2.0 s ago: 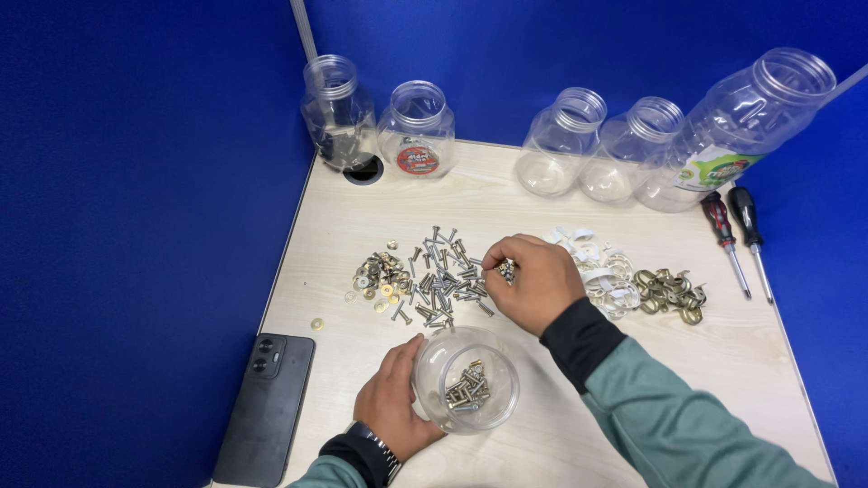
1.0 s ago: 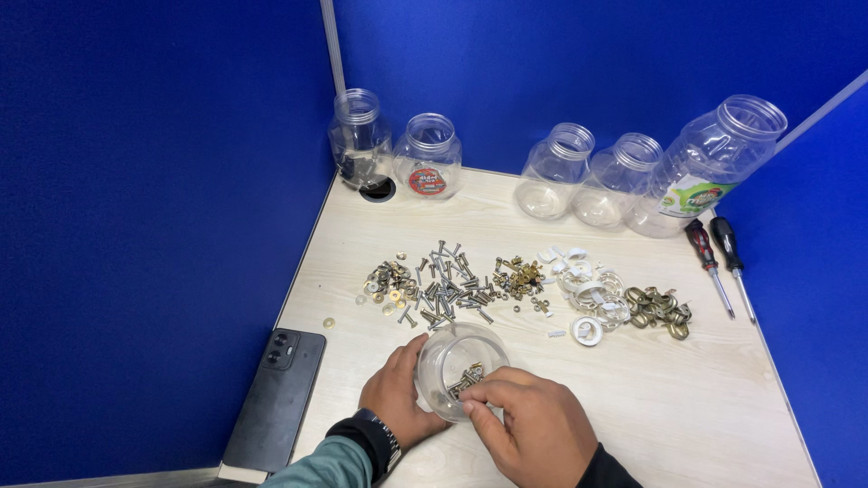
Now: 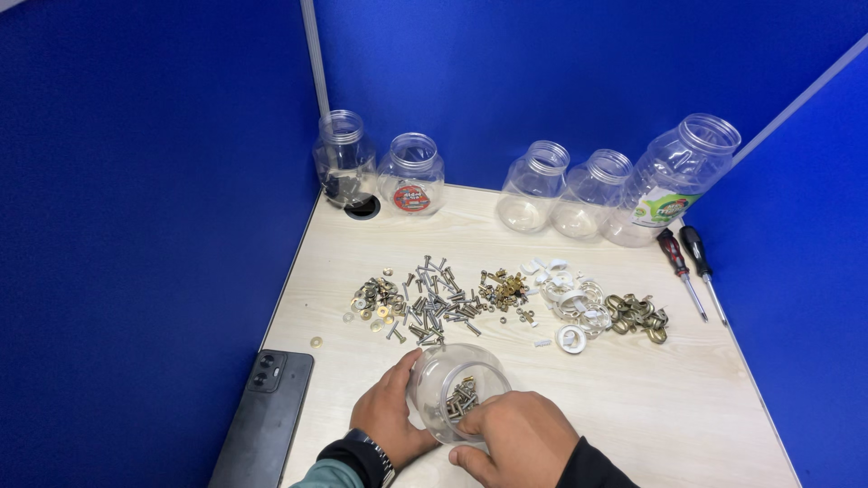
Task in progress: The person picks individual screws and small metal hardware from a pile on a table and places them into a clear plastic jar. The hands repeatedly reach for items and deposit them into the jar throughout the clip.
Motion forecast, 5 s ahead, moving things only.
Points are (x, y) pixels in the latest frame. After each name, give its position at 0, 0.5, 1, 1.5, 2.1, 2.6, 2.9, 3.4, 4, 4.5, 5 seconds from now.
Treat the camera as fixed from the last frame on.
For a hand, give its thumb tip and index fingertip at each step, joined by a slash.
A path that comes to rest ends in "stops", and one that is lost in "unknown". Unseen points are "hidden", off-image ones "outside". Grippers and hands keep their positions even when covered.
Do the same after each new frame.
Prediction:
clear plastic jar with screws: (458, 392) (458, 393) (457, 388) (454, 389) (450, 391) (449, 389) (451, 389) (447, 387) (442, 380) stops
left hand: (448, 431)/(417, 345) (446, 432)/(414, 342) (444, 432)/(412, 344) (445, 427)/(410, 341) (442, 428)/(409, 342) (449, 427)/(403, 338) (451, 429)/(403, 339) (449, 430)/(402, 341) (453, 430)/(417, 362) stops
right hand: (459, 462)/(468, 440) (458, 464)/(464, 442) (461, 455)/(471, 435) (465, 457)/(471, 438) (472, 463)/(477, 449) (478, 464)/(478, 447) (481, 468)/(479, 446) (478, 469)/(469, 442) (481, 428)/(462, 393) (500, 337)/(495, 325) (475, 344)/(468, 326)

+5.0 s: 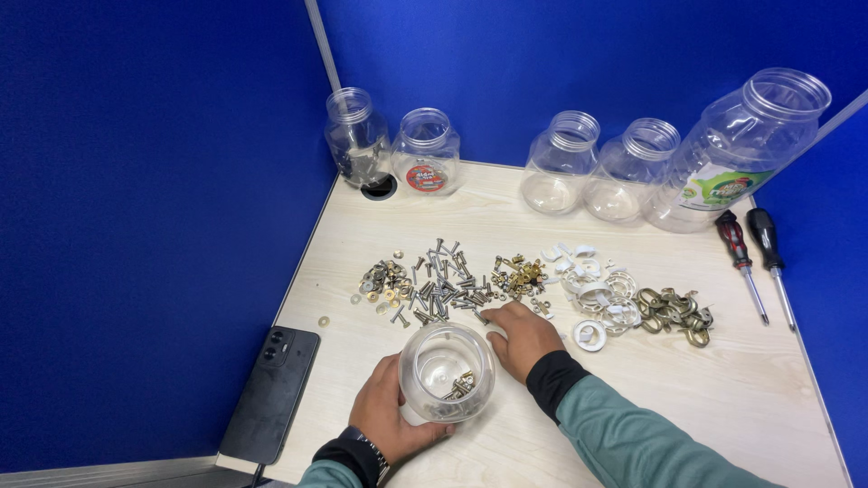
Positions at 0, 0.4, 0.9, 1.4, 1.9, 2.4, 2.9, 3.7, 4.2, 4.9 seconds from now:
clear plastic jar with screws: (446, 373) (446, 372) (447, 372) (448, 369) (462, 373) (465, 377) (464, 375) (467, 376) (470, 380) (477, 385)
long silver screw: (481, 316) (485, 318) (486, 318) (493, 318) (531, 351) (518, 394) hidden hidden hidden hidden
left hand: (455, 431)/(420, 357) (454, 430)/(417, 355) (454, 428)/(416, 356) (454, 428)/(416, 355) (460, 431)/(417, 337) (461, 437)/(418, 337) (456, 433)/(420, 332) (460, 427)/(419, 331) (455, 427)/(421, 333) (468, 428)/(430, 327)
right hand: (491, 336)/(485, 316) (494, 328)/(496, 319) (500, 321)/(503, 323) (504, 322)/(507, 321) (535, 356)/(538, 359) (540, 400)/(519, 392) (488, 443)/(479, 405) (487, 446)/(488, 429) (488, 450)/(494, 439) (522, 446)/(506, 435)

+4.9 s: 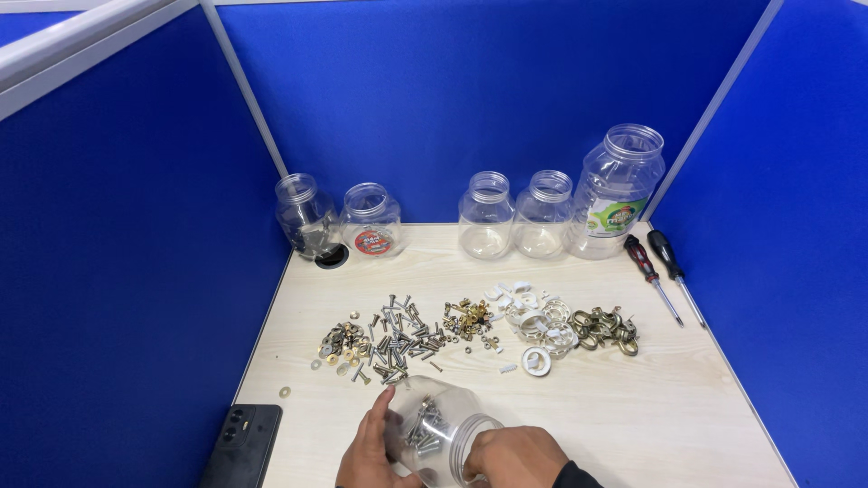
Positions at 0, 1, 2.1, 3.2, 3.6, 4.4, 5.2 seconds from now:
short dark metal screw: hidden hidden hidden hidden hidden (433, 353) (464, 353)
left hand: (437, 475)/(390, 380) (426, 466)/(392, 380) (405, 445)/(399, 391) outside/(406, 417) outside/(403, 410) outside/(398, 407) outside/(398, 402)
right hand: (489, 482)/(474, 474) outside/(476, 471) (487, 485)/(479, 481) (436, 468)/(423, 433) (454, 368)/(453, 356) (440, 358)/(431, 349) (462, 366)/(457, 348)

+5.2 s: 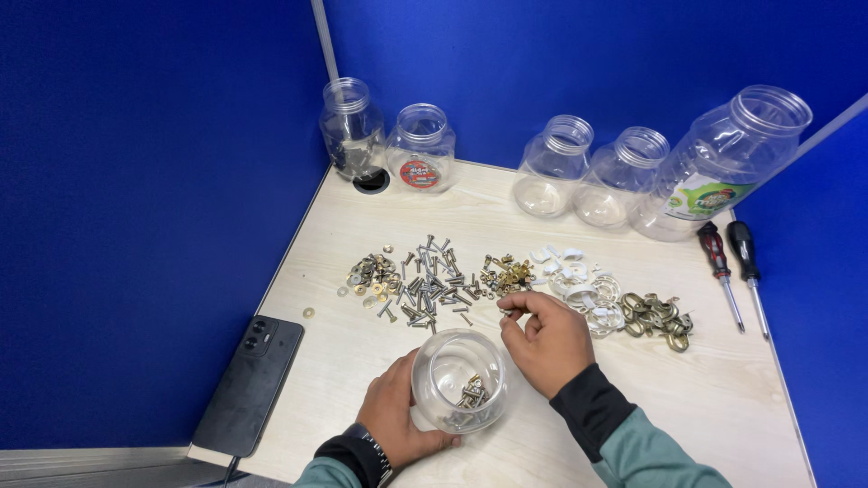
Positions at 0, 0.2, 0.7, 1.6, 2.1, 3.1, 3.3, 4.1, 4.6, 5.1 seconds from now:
clear plastic jar with screws: (458, 382) (460, 381) (466, 381) (464, 386) (468, 387) (472, 387) stops
short dark metal screw: (510, 313) (517, 325) (484, 390) hidden hidden hidden hidden hidden hidden hidden
left hand: (464, 443)/(429, 347) (463, 445)/(430, 347) (458, 442)/(426, 335) (457, 428)/(427, 330) (456, 428)/(428, 328) (450, 426)/(424, 329) (449, 425)/(425, 330) (449, 420)/(424, 326) stops
right hand: (506, 326)/(503, 306) (515, 340)/(509, 314) (510, 413)/(484, 382) (517, 443)/(490, 437) (517, 448)/(488, 438) (499, 460)/(497, 437) (500, 459)/(501, 436) (504, 464)/(506, 448) (515, 458)/(508, 447) (503, 469)/(504, 450)

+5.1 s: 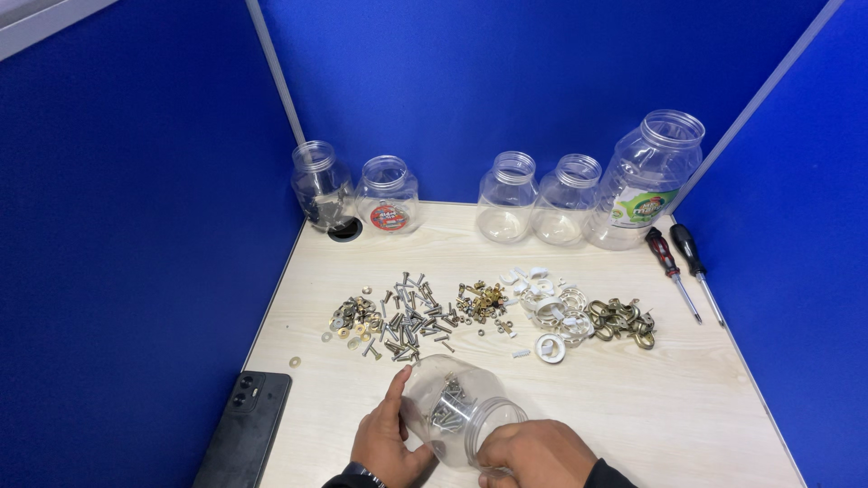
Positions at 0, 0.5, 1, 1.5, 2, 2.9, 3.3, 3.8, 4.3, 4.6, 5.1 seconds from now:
silver screw: hidden hidden hidden (439, 340) (441, 341) (494, 323) (504, 376) (476, 429) (470, 441) hidden hidden
left hand: (436, 444)/(404, 360) (448, 457)/(412, 374) (447, 463)/(411, 380) (442, 466)/(411, 381) (440, 462)/(408, 377) (442, 460)/(408, 375) (446, 459)/(412, 372) (440, 451)/(405, 361) (438, 444)/(406, 359) stops
right hand: (490, 484)/(490, 466) (471, 453)/(455, 426) (480, 352)/(474, 339) (457, 341)/(456, 336) (450, 342)/(447, 338) (500, 334)/(499, 330) (514, 392)/(514, 387) (490, 439)/(475, 422) (491, 452)/(472, 439) (465, 467)/(472, 445) (478, 464)/(480, 449)

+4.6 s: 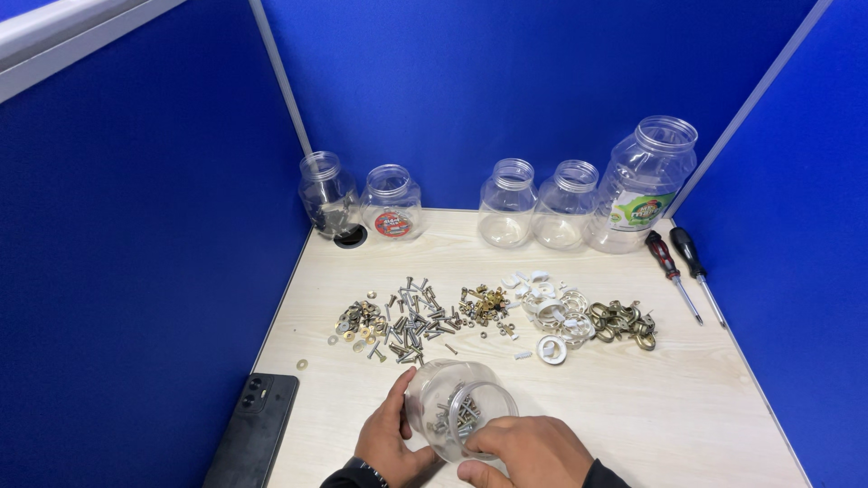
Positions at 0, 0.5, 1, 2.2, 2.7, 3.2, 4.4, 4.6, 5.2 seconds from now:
left hand: (443, 449)/(410, 366) (442, 446)/(405, 364) (440, 445)/(404, 361) (434, 445)/(408, 364) (438, 446)/(409, 361) (437, 444)/(406, 364) (453, 471)/(412, 370) stops
right hand: (469, 471)/(476, 450) (482, 468)/(485, 454) (484, 469)/(485, 447) (500, 463)/(495, 458) (498, 463)/(487, 453) (486, 471)/(484, 451) (483, 453)/(466, 426) (477, 452)/(466, 428) (479, 448)/(462, 408)

